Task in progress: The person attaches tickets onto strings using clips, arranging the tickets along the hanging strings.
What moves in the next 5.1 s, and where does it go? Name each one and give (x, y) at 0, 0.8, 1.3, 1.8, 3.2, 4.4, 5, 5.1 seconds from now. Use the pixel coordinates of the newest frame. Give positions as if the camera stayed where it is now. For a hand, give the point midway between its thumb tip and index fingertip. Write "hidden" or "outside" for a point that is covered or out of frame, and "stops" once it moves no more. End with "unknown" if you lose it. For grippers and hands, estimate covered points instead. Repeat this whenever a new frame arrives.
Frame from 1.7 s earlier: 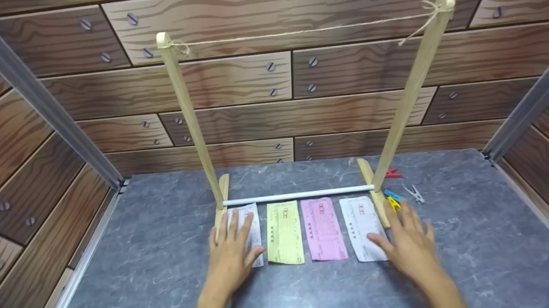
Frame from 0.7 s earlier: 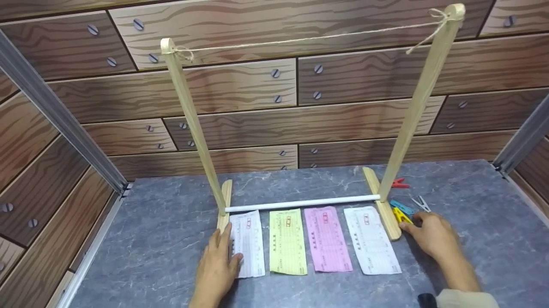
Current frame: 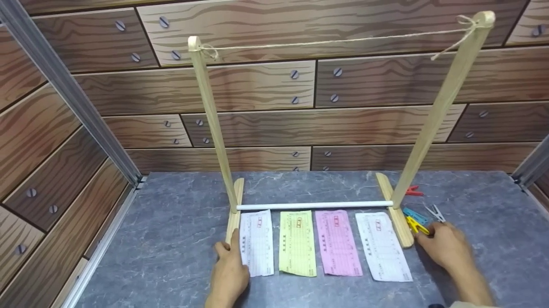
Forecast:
white paper ticket: (257, 243) (249, 237) (250, 241) (250, 223) (253, 201) (253, 177) (261, 153) (260, 149)
yellow clip: (417, 226) (417, 227) (419, 219) (413, 211) (420, 181) (420, 146) (421, 125) (422, 122)
left hand: (248, 248) (250, 241) (245, 231) (244, 220) (250, 183) (247, 144) (255, 122) (255, 117)
right hand: (426, 236) (428, 224) (428, 209) (423, 204) (425, 173) (423, 138) (424, 123) (424, 120)

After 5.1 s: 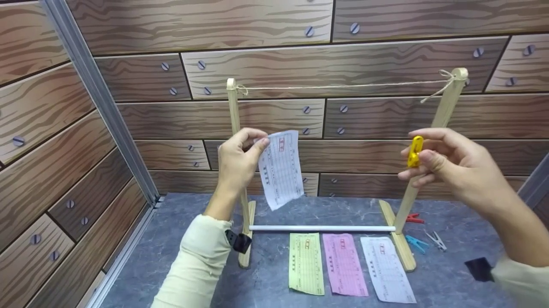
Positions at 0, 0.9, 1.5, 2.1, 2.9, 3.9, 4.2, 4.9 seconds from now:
white paper ticket: (280, 169) (266, 120) (264, 122) (265, 121) (267, 124) (264, 121) (261, 122) (258, 123)
yellow clip: (415, 151) (415, 147) (398, 139) (332, 80) (274, 81) (267, 88) stops
left hand: (276, 143) (264, 90) (262, 94) (261, 96) (260, 97) (257, 96) (257, 93) (238, 98)
right hand: (416, 150) (416, 145) (399, 138) (338, 81) (279, 75) (297, 80) (320, 81) (431, 84)

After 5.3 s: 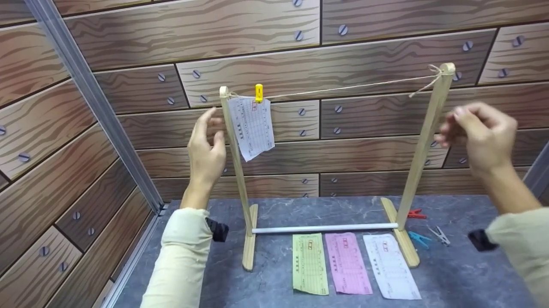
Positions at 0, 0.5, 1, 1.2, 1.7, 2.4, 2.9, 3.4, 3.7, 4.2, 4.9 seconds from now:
green paper ticket: (310, 264) (310, 264) (310, 264) (310, 264) (310, 264) (310, 264) (309, 267) (305, 270) (304, 271) (300, 275) (297, 258)
blue clip: (419, 240) (419, 240) (419, 240) (419, 240) (419, 240) (420, 238) (420, 238) (425, 243) (427, 243) (416, 222) (391, 183)
left hand: (229, 127) (235, 155) (239, 177) (240, 186) (246, 210) (289, 242) (302, 247) (297, 249) (300, 256) (302, 247) (301, 227)
right hand: (453, 119) (453, 158) (438, 189) (436, 200) (440, 220) (429, 243) (432, 245) (436, 243) (434, 238) (417, 209) (389, 182)

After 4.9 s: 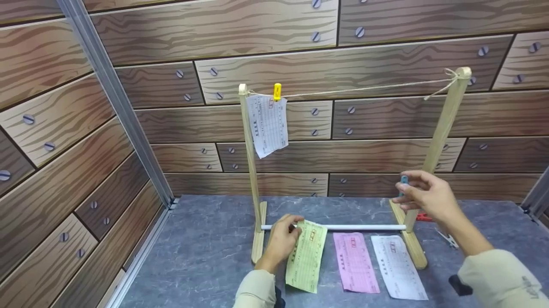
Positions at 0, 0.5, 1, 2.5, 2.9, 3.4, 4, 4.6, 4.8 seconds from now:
green paper ticket: (306, 255) (305, 227) (310, 203) (328, 132) (326, 129) (327, 127) (322, 132) stops
blue clip: (404, 184) (392, 153) (379, 122) (361, 71) (356, 68) (341, 73) (331, 92) (334, 95) (333, 97)
left hand: (310, 225) (310, 199) (312, 177) (315, 97) (316, 100) (314, 103) stops
right hand: (401, 183) (389, 156) (377, 126) (364, 71) (359, 70) (347, 76) (337, 87) (335, 91) (336, 93)

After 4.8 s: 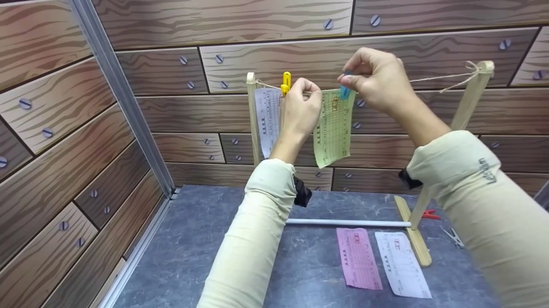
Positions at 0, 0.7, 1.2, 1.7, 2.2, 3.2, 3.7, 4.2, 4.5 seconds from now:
grey clip: (454, 238) (454, 238) (454, 238) (454, 238) (454, 238) (454, 238) (454, 238) (454, 238) (470, 231)
left hand: (325, 99) (324, 102) (324, 104) (329, 109) (337, 145) (325, 156) (326, 169) (339, 225) (344, 236)
right hand: (348, 85) (367, 75) (430, 99) (474, 135) (471, 169) (468, 211) (463, 223) (449, 231) (461, 234)

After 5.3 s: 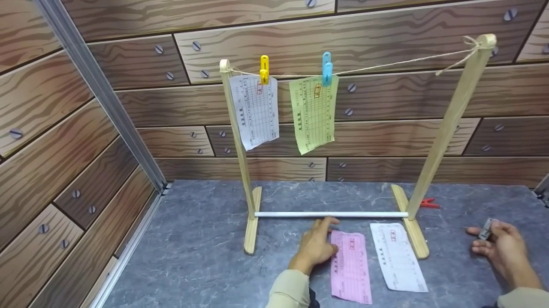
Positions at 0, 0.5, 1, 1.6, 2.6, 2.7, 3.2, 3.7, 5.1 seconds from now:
pink paper ticket: (351, 266) (351, 268) (343, 261) (340, 249) (322, 245) (322, 245) (329, 240) (334, 235) (337, 220)
grey clip: (486, 229) (486, 230) (487, 231) (486, 233) (486, 235) (486, 236) (482, 237) (473, 231) (456, 182)
left hand: (342, 238) (342, 242) (339, 229) (341, 217) (335, 217) (335, 216) (334, 209) (333, 204) (334, 195)
right hand: (493, 223) (493, 224) (493, 225) (493, 227) (492, 228) (492, 228) (489, 230) (475, 224) (460, 178)

